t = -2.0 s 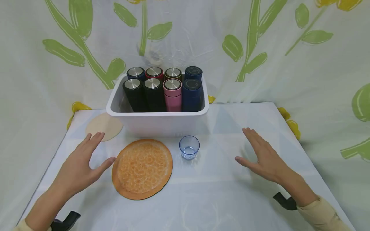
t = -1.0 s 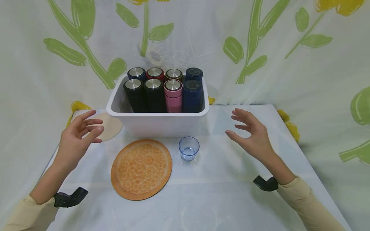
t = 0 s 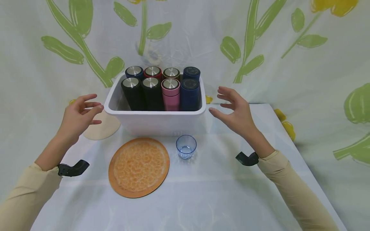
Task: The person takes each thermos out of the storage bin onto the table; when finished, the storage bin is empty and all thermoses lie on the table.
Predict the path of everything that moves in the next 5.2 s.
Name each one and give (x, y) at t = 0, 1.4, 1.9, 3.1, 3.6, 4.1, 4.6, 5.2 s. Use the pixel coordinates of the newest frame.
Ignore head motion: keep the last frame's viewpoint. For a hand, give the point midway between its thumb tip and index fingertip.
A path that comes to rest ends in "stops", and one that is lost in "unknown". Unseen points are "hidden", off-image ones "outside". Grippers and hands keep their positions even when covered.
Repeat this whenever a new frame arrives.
navy blue thermos with black lid: (188, 95) (188, 95) (188, 95) (188, 94) (189, 90) (191, 85) (192, 77) (203, 57)
left hand: (96, 100) (107, 89) (111, 87) stops
right hand: (213, 99) (189, 84) (186, 85) (186, 83) (189, 74) (192, 66) (195, 54) (210, 31)

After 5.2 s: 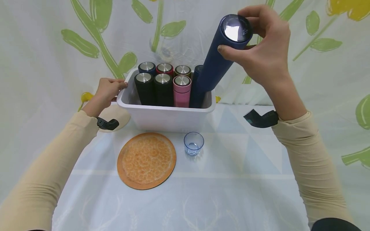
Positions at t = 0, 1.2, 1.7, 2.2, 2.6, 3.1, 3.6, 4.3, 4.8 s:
navy blue thermos with black lid: (220, 55) (240, 65) (232, 77) (225, 86) (223, 90) stops
right hand: (228, 30) (250, 41) (239, 56) (230, 67) (228, 72) (229, 72) (230, 72) (235, 66) (229, 58)

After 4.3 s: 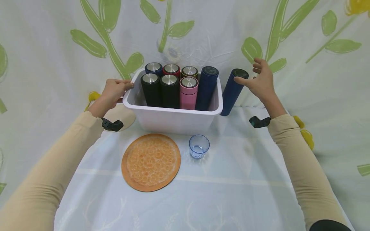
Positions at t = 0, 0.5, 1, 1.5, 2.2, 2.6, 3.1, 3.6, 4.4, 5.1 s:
navy blue thermos with black lid: (206, 89) (206, 89) (206, 89) (206, 89) (206, 89) (206, 89) (205, 90) (205, 89) (212, 74) (220, 62)
right hand: (244, 67) (238, 60) (227, 56) (212, 62) (205, 69) (205, 72) (205, 76) (204, 73) (214, 57) (224, 44)

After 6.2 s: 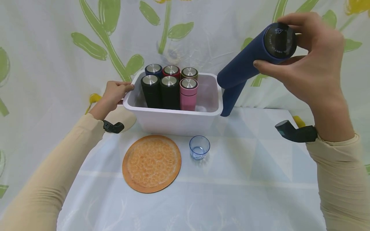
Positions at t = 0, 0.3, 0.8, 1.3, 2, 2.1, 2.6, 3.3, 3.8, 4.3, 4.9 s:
navy blue thermos with black lid: (253, 57) (263, 65) (272, 84) (274, 91) (267, 94) (266, 94) (258, 93) (253, 96) stops
right hand: (266, 42) (276, 55) (286, 74) (289, 77) (279, 77) (277, 77) (268, 76) (262, 77) (261, 76) (261, 75) (275, 63)

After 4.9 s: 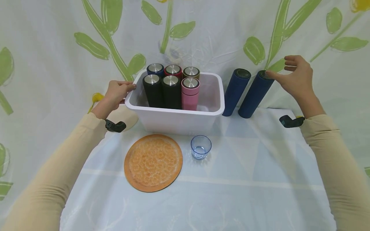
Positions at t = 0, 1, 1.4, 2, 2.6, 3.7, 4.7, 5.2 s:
right hand: (277, 63) (249, 57) (234, 61) (218, 69) (205, 79) (191, 88) (187, 94) (189, 91)

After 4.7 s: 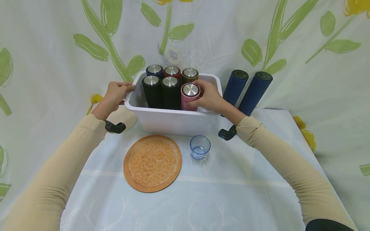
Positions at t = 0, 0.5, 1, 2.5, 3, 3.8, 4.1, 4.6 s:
pink thermos with steel lid: (190, 98) (193, 96) (197, 89) (221, 64) (245, 60) (277, 69) (282, 77) (291, 84)
right hand: (186, 95) (188, 91) (196, 80) (228, 52) (254, 50) (291, 59) (295, 68) (304, 72)

